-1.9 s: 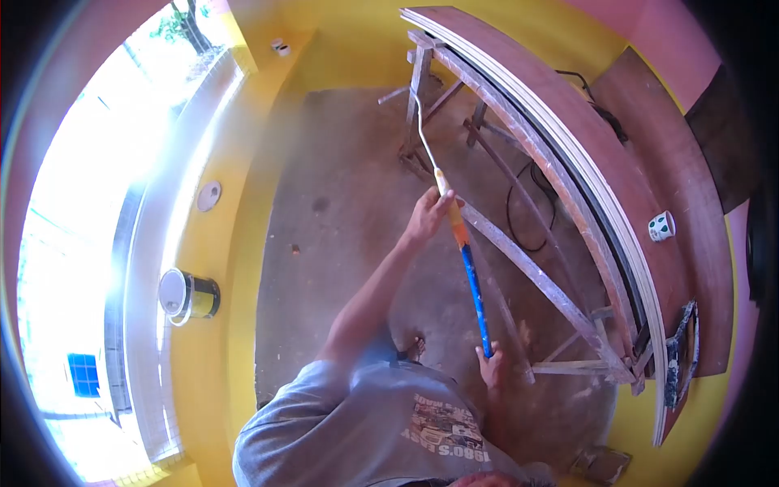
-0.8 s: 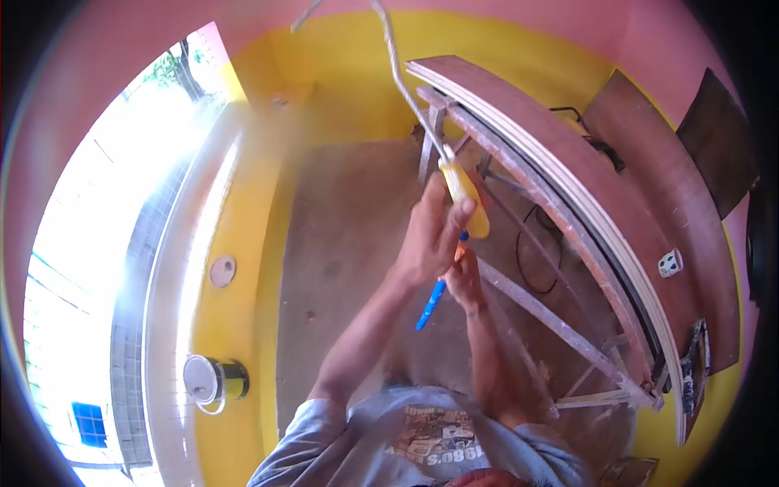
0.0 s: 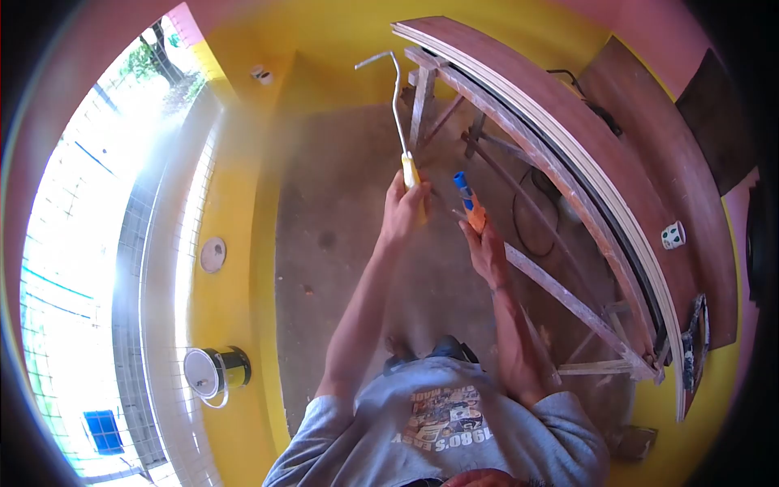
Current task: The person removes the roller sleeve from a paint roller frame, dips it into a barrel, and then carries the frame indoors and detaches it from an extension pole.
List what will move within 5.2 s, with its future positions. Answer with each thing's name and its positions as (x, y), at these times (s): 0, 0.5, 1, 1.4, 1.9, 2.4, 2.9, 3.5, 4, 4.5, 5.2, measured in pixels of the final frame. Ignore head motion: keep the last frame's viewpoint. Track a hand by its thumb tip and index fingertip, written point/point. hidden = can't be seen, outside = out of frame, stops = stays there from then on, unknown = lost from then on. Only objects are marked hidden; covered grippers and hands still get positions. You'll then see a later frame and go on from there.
paint roller frame with yellow handle: (404, 149) (478, 138) (486, 126) (474, 124) (458, 123) (468, 139) (468, 129) (465, 133) (419, 102) (438, 91) (463, 80)
blue extension pole with orange tip: (475, 217) (506, 225) (529, 235) (537, 231) (508, 219) (506, 205) (550, 213) (541, 203) (543, 216) (544, 224) (520, 230)
left hand: (427, 182)/(426, 180) (492, 172)/(489, 172) (499, 163)/(493, 155) (481, 160)/(480, 159) (476, 152)/(473, 153) (490, 164)/(486, 160) (497, 153)/(490, 152) (487, 153)/(491, 161) (438, 105)/(448, 114) (468, 103)/(468, 113) (482, 105)/(489, 110)
right hand: (463, 225)/(468, 216) (489, 206)/(480, 201) (491, 178)/(477, 179) (484, 197)/(479, 179) (487, 197)/(484, 176) (489, 183)/(487, 166) (518, 167)/(508, 151) (510, 163)/(498, 149) (510, 172)/(501, 161) (488, 179)/(488, 165) (487, 188)/(488, 167)

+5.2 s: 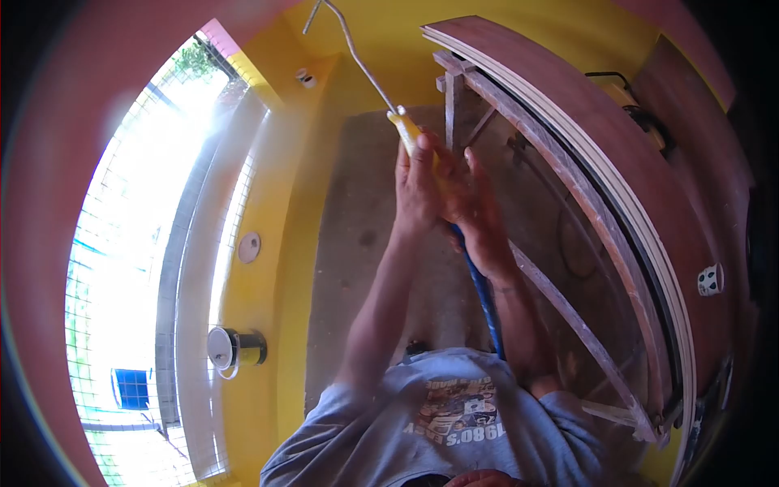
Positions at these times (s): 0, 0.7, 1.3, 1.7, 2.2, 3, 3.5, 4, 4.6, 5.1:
paint roller frame with yellow handle: (392, 110) (244, 79) (336, 57) (370, 61) (395, 35) (362, 42) (418, 82) (412, 156) (326, 277) (383, 258)
blue extension pole with orange tip: (476, 270) (417, 207) (451, 190) (460, 207) (474, 204) (471, 199) (505, 198) (443, 210) (383, 300) (437, 299)
left hand: (413, 136)/(432, 138) (260, 72)/(292, 73) (347, 66)/(374, 77) (397, 65)/(400, 83) (421, 40)/(427, 67) (374, 40)/(390, 57) (457, 105)/(452, 105) (426, 178)/(426, 165) (359, 278)/(350, 275) (334, 362)/(338, 356)
right hand: (441, 223)/(447, 198) (479, 294)/(479, 290) (499, 282)/(499, 277) (493, 292)/(495, 296) (501, 297)/(502, 289) (533, 282)/(540, 272) (533, 273)/(541, 265) (524, 322)/(529, 311) (475, 319)/(476, 307) (437, 308)/(448, 305)

